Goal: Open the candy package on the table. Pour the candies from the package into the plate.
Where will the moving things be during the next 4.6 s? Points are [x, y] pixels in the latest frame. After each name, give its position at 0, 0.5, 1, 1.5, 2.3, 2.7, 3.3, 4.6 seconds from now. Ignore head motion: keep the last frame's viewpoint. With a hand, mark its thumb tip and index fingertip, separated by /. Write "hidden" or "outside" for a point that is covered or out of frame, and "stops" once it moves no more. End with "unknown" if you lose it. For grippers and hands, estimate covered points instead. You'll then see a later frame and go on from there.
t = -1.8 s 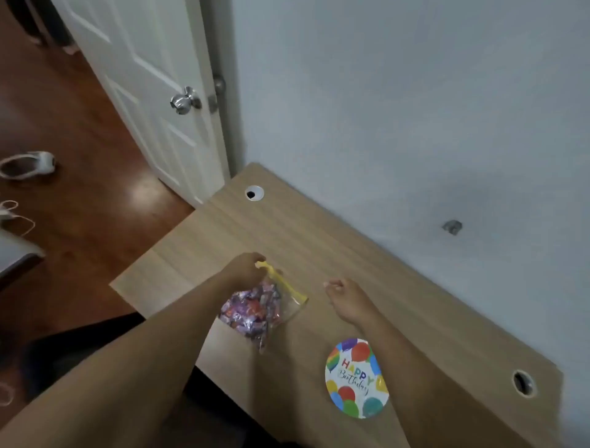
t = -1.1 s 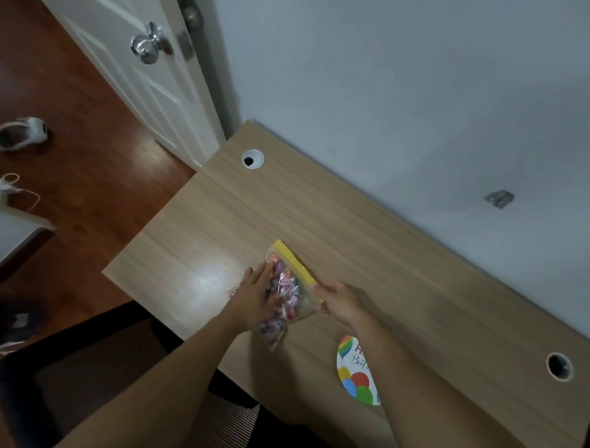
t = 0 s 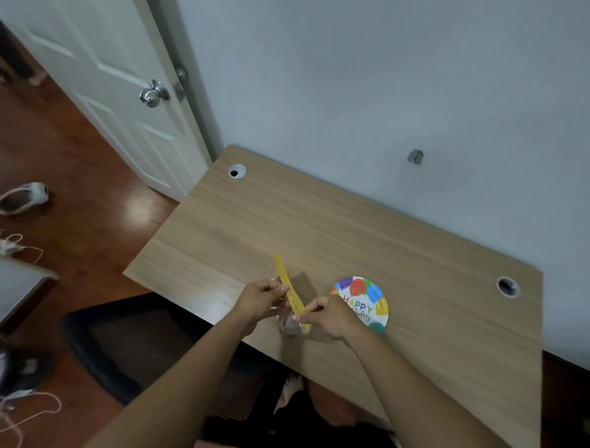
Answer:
clear candy zip bag with yellow seal: [292, 305] [313, 323] [317, 317] [321, 308] [315, 310] [348, 307] [350, 341] [349, 354]
left hand: [288, 288]/[285, 294] [304, 309]/[298, 311] [304, 307]/[301, 310] [290, 288]/[283, 295] [296, 312]/[303, 265] [323, 289]/[332, 301] [340, 315]/[343, 314] [341, 329]/[339, 341]
right hand: [294, 317]/[306, 316] [315, 315]/[315, 318] [324, 312]/[318, 315] [362, 300]/[359, 304] [341, 288]/[339, 289] [394, 267]/[367, 277] [360, 325]/[354, 325] [367, 348]/[359, 338]

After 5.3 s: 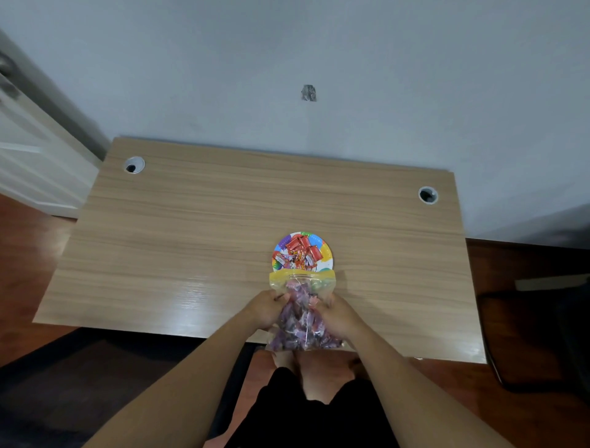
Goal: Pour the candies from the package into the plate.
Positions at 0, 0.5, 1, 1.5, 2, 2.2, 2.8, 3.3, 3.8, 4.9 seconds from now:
clear candy zip bag with yellow seal: [302, 310] [304, 310] [306, 307] [307, 307] [306, 306] [306, 305] [295, 284] [302, 293] [307, 296] [294, 242]
left hand: [289, 294]/[288, 309] [291, 295]/[289, 306] [299, 301]/[295, 301] [297, 300]/[296, 301] [295, 296]/[294, 300] [294, 297]/[293, 299] [276, 279]/[277, 278] [289, 284]/[281, 296] [294, 283]/[291, 293] [260, 217]/[266, 225]
right hand: [315, 300]/[311, 309] [316, 299]/[314, 306] [317, 297]/[320, 301] [316, 304]/[322, 307] [314, 301]/[317, 301] [315, 301]/[316, 298] [308, 279]/[308, 289] [306, 293]/[305, 291] [310, 291]/[312, 296] [322, 240]/[323, 242]

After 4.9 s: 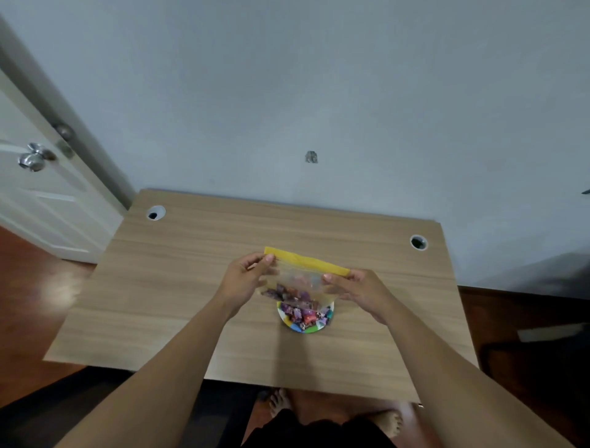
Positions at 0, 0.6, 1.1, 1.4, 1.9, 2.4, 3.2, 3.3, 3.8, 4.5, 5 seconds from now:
clear candy zip bag with yellow seal: [300, 280] [295, 281] [292, 279] [291, 279] [292, 279] [292, 279] [275, 266] [272, 267] [266, 266] [265, 269] [264, 271]
left hand: [271, 257]/[276, 264] [284, 260]/[282, 263] [282, 259]/[280, 255] [282, 258]/[279, 259] [283, 258]/[279, 258] [276, 251]/[274, 253] [239, 233]/[241, 237] [235, 234]/[237, 238] [224, 240]/[227, 242] [221, 248]/[223, 256] [219, 246]/[222, 253]
right hand: [324, 278]/[325, 281] [292, 268]/[295, 263] [287, 263]/[294, 265] [285, 263]/[290, 266] [285, 262]/[288, 260] [281, 258]/[290, 261] [298, 262]/[307, 267] [299, 264]/[309, 270] [303, 267]/[310, 271] [302, 262]/[305, 265] [295, 264]/[298, 261]

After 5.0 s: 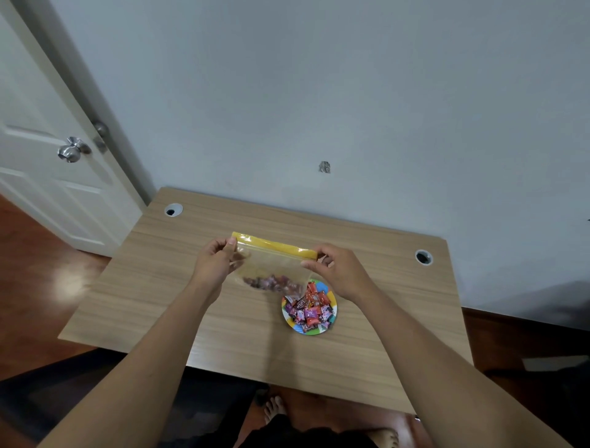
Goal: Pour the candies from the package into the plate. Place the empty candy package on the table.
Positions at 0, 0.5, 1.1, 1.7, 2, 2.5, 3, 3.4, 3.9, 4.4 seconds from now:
clear candy zip bag with yellow seal: [274, 266] [285, 276] [290, 283] [294, 281] [284, 280] [284, 272] [273, 272] [262, 273] [235, 272] [223, 282]
left hand: [234, 240]/[237, 247] [257, 242]/[249, 226] [293, 267]/[285, 265] [295, 269]/[288, 268] [286, 266]/[277, 267] [252, 263]/[240, 263] [241, 267]/[240, 267] [232, 256]/[224, 260] [199, 258]/[195, 260] [182, 257]/[190, 257]
right hand: [304, 262]/[307, 260] [300, 264]/[306, 266] [298, 265]/[302, 265] [298, 268]/[300, 267] [303, 263]/[310, 267] [309, 259]/[317, 264] [293, 257]/[301, 260] [275, 253]/[283, 256] [252, 257]/[254, 255] [242, 267]/[241, 269]

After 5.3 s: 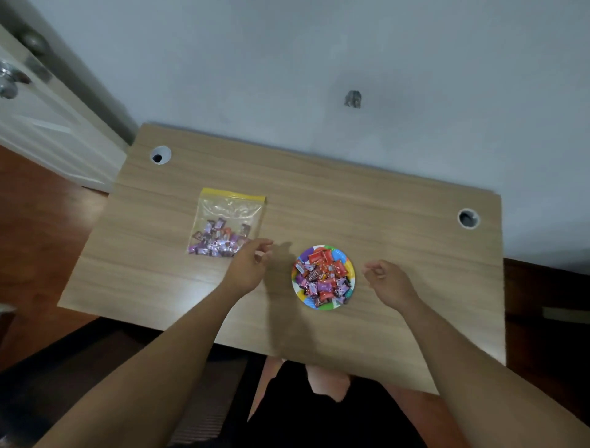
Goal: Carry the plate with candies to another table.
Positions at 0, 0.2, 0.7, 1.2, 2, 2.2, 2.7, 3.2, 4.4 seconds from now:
colorful birthday paper plate: [324, 277] [324, 277] [325, 278] [327, 286] [367, 261] [387, 253] [450, 276] [580, 382] outside
left hand: [270, 255]/[272, 247] [285, 265]/[285, 259] [297, 269]/[295, 269] [302, 282]/[304, 283] [342, 253]/[340, 256] [360, 242]/[359, 246] [428, 260]/[423, 265] [567, 367]/[563, 370] outside
right hand: [364, 274]/[365, 271] [360, 289]/[360, 287] [343, 300]/[353, 298] [358, 296]/[356, 299] [406, 283]/[402, 286] [430, 276]/[425, 278] [497, 311]/[492, 313] outside outside

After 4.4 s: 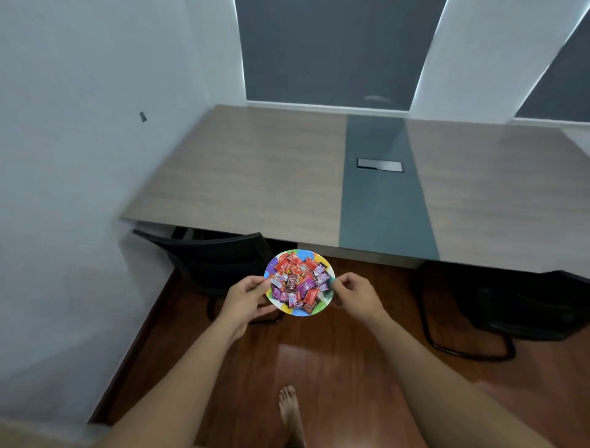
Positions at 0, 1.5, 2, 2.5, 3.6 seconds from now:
colorful birthday paper plate: [300, 283] [384, 169] [382, 155] [385, 152] [378, 164]
left hand: [269, 282]/[271, 283] [365, 164]/[365, 168] [365, 150]/[366, 153] [369, 148]/[370, 151] [364, 161]/[363, 164]
right hand: [332, 281]/[334, 290] [407, 172]/[407, 178] [402, 159]/[402, 164] [401, 154]/[402, 159] [395, 166]/[394, 170]

